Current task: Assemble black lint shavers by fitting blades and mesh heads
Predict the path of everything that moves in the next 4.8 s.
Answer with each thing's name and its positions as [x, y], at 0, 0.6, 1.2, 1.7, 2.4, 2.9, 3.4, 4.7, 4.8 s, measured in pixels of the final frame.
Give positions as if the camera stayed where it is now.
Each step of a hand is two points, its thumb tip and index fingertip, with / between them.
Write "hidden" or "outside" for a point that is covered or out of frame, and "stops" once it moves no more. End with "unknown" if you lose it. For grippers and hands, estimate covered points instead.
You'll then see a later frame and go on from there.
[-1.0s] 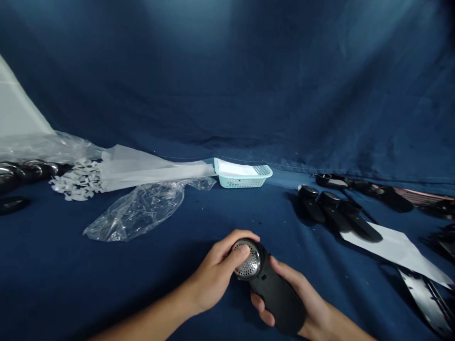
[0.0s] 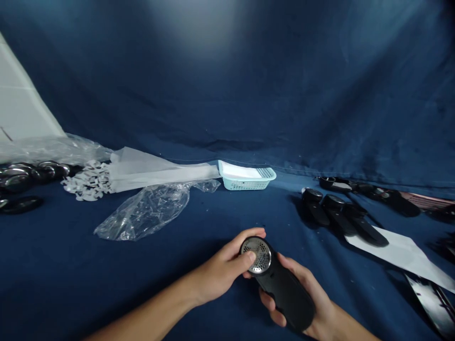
left hand: [258, 254]/[266, 233] [263, 261]/[264, 239] [257, 255]/[263, 250] [247, 249]/[265, 243] [253, 273]/[265, 242] [261, 259]/[263, 247] [246, 248]/[263, 242] [255, 256]/[264, 243] [256, 256]/[264, 243]
right hand: [275, 254]/[250, 276] [271, 256]/[259, 283] [270, 259]/[253, 284] [271, 256]/[253, 280] [272, 254]/[251, 278] [270, 258]/[252, 276] [272, 255]/[251, 278] stops

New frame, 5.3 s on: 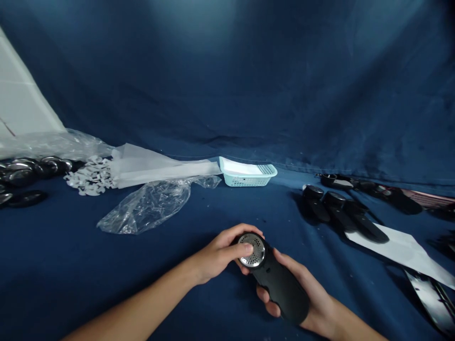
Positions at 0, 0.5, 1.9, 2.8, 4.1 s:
black lint shaver with mesh head: [274, 278] [274, 277] [269, 274] [265, 266] [239, 226]
left hand: [256, 249]/[264, 238] [256, 248]/[264, 237] [266, 278]/[262, 238] [257, 256]/[259, 235] [223, 231]/[226, 212]
right hand: [271, 250]/[248, 274] [271, 250]/[250, 275] [274, 271]/[264, 238] [270, 247]/[257, 243] [244, 201]/[243, 198]

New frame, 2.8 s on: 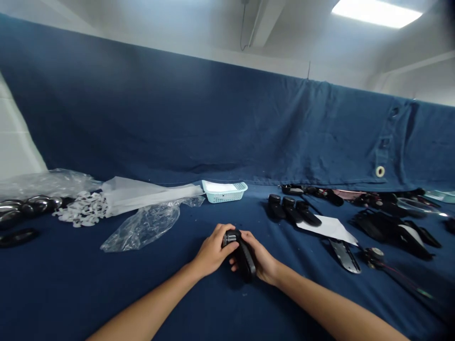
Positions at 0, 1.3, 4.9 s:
black lint shaver with mesh head: [242, 251] [224, 231] [222, 232]
left hand: [235, 242]/[236, 229] [211, 234]/[212, 220] [203, 231]/[205, 230]
right hand: [242, 233]/[235, 235] [225, 210]/[224, 209] [216, 245]/[223, 256]

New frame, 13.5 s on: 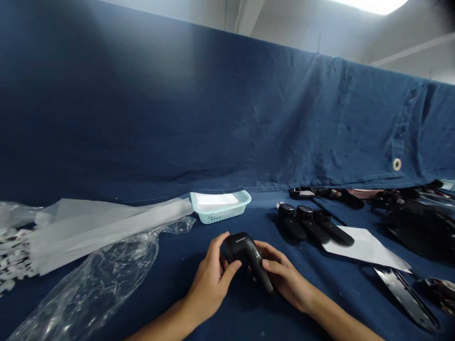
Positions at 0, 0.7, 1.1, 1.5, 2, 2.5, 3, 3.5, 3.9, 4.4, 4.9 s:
black lint shaver with mesh head: [252, 259] [259, 274] [260, 280] [261, 296] [254, 294] stops
left hand: [235, 260]/[228, 235] [240, 272]/[237, 244] [237, 272]/[238, 244] [246, 274]/[253, 259] [256, 241]/[257, 243] [264, 237]/[272, 234] [274, 240]/[279, 237] [283, 248]/[286, 247] [262, 235]/[269, 222] [245, 207]/[235, 190] [244, 244]/[252, 229]
right hand: [262, 263]/[253, 244] [266, 274]/[255, 242] [270, 256]/[260, 246] [289, 229]/[277, 226] [289, 227]/[278, 227] [271, 269]/[266, 244] [273, 280]/[260, 269] [279, 285]/[266, 279] [275, 287]/[264, 275] [260, 315]/[246, 294] [269, 284]/[256, 280]

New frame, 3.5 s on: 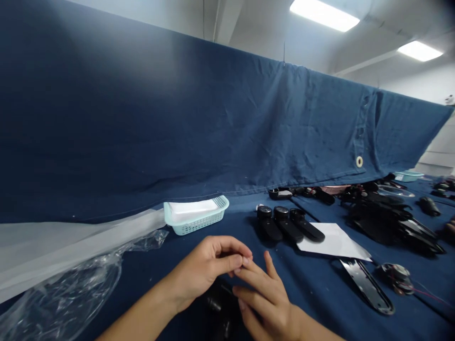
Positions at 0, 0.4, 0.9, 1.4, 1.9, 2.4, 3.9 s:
black lint shaver with mesh head: [225, 313] [225, 313] [225, 313] [226, 311] [217, 324] [217, 324] [221, 310]
left hand: [248, 261]/[252, 259] [230, 247]/[238, 232] [211, 220]/[206, 201] [213, 259]/[224, 240] [204, 258]/[218, 234] [179, 238]/[191, 211] [199, 312]/[204, 283]
right hand: [249, 300]/[233, 296] [246, 302]/[232, 292] [227, 338]/[213, 316] [239, 300]/[225, 298] [228, 332]/[216, 317] [225, 334]/[218, 320] outside/[217, 289]

